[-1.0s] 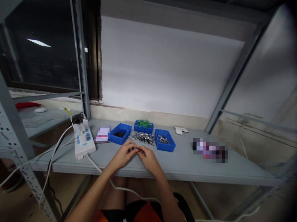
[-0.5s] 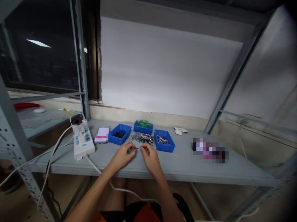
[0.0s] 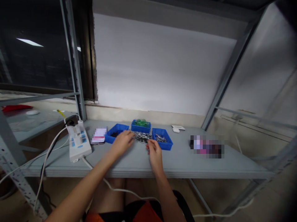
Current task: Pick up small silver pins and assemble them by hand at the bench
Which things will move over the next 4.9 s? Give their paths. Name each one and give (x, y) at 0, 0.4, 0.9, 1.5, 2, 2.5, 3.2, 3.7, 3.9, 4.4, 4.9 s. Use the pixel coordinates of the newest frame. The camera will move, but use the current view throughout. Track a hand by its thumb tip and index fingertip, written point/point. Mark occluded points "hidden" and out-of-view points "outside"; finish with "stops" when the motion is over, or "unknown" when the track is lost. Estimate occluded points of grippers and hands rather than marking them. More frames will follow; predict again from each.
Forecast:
left hand: (132, 139)/(134, 136) (140, 138)/(141, 140) (135, 150)/(136, 150) (133, 149)/(133, 149) (134, 149)/(135, 150) (134, 150)/(135, 150) (134, 151)/(135, 151) (135, 154)/(136, 154) (136, 152)/(137, 153) (134, 157)/(136, 159) (133, 148)/(134, 147)
right hand: (149, 142)/(148, 141) (148, 142)/(147, 143) (139, 147)/(137, 148) (137, 149)/(134, 149) (137, 150)/(134, 151) (139, 148)/(137, 149) (135, 151)/(133, 151) (137, 152)/(134, 152) (138, 152)/(134, 150) (136, 150)/(135, 149) (136, 150)/(134, 150)

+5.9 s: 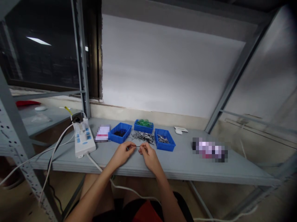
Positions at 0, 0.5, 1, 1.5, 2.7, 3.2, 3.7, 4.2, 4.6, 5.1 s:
left hand: (136, 147)/(137, 147) (135, 147)/(137, 147) (139, 152)/(140, 150) (122, 132)/(123, 130) (146, 138)/(148, 139) (149, 138)/(150, 139) (152, 140)/(151, 141) (139, 142)/(139, 142) (139, 146)/(140, 147) (140, 145)/(141, 147)
right hand: (142, 147)/(140, 149) (141, 148)/(140, 149) (138, 153)/(136, 155) (138, 150)/(136, 150) (142, 151)/(140, 153) (142, 150)/(140, 151) (141, 150)/(139, 152) (144, 145)/(143, 144) (142, 147)/(140, 147) (144, 145)/(142, 146)

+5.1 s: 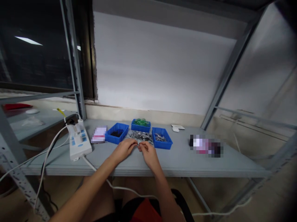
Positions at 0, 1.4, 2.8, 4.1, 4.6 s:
left hand: (137, 145)/(138, 146) (135, 144)/(137, 143) (137, 148)/(138, 147) (134, 144)/(134, 143) (140, 135)/(139, 135)
right hand: (141, 145)/(139, 145) (140, 146)/(137, 146) (141, 146)/(140, 146) (143, 144)/(142, 143) (136, 154)/(135, 156)

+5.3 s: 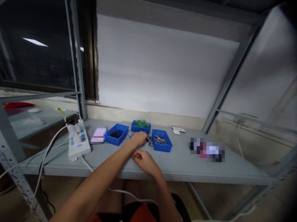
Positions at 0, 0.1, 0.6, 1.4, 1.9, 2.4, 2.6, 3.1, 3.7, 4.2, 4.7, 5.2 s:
small silver pin: hidden hidden hidden (137, 141) (134, 150) (133, 152) (134, 150) (134, 151) (132, 152) (135, 155) (134, 153) (133, 151)
left hand: (146, 138)/(146, 139) (145, 138)/(145, 139) (145, 139)/(144, 139) (136, 143)/(136, 144) (132, 150)/(133, 152) (133, 153)/(134, 157) (133, 153)/(133, 157) (132, 151)/(133, 153) (132, 151)/(133, 150) (134, 159)/(136, 157) (134, 155)/(136, 154) (131, 151)/(133, 151)
right hand: (134, 158)/(133, 160) (135, 158)/(133, 159) (135, 156)/(133, 158) (141, 148)/(140, 148) (136, 154)/(135, 153) (134, 155)/(132, 155) (137, 152)/(135, 149) (137, 152)/(135, 153) (135, 155)/(133, 155) (135, 156)/(132, 155) (134, 156)/(131, 157) (136, 153)/(134, 153)

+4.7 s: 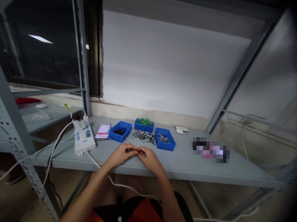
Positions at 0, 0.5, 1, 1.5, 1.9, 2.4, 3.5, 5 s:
right hand: (138, 153)/(135, 154) (140, 150)/(138, 150) (139, 151)/(137, 151) (141, 149)/(139, 150) (142, 148)/(140, 149) (139, 151)/(136, 152) stops

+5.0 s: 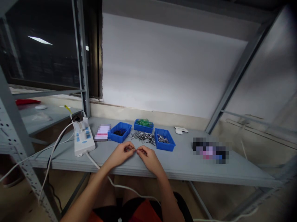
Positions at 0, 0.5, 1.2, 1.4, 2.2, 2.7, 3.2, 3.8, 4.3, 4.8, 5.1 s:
left hand: (135, 150)/(136, 151) (137, 155)/(137, 156) (135, 158)/(138, 158) (135, 150)/(136, 151) (132, 138)/(134, 134) (135, 142)/(136, 143) (134, 141)/(135, 142) (132, 139)/(135, 138) (139, 136)/(140, 139) (137, 144)/(139, 145) (137, 150)/(139, 152)
right hand: (139, 151)/(136, 152) (137, 152)/(135, 152) (140, 151)/(137, 150) (140, 151)/(138, 151) (140, 150)/(138, 149) (140, 150)/(138, 150) (140, 150)/(138, 150) (141, 150)/(138, 150) (141, 150)/(138, 150) (143, 147)/(142, 144) (141, 149)/(139, 148)

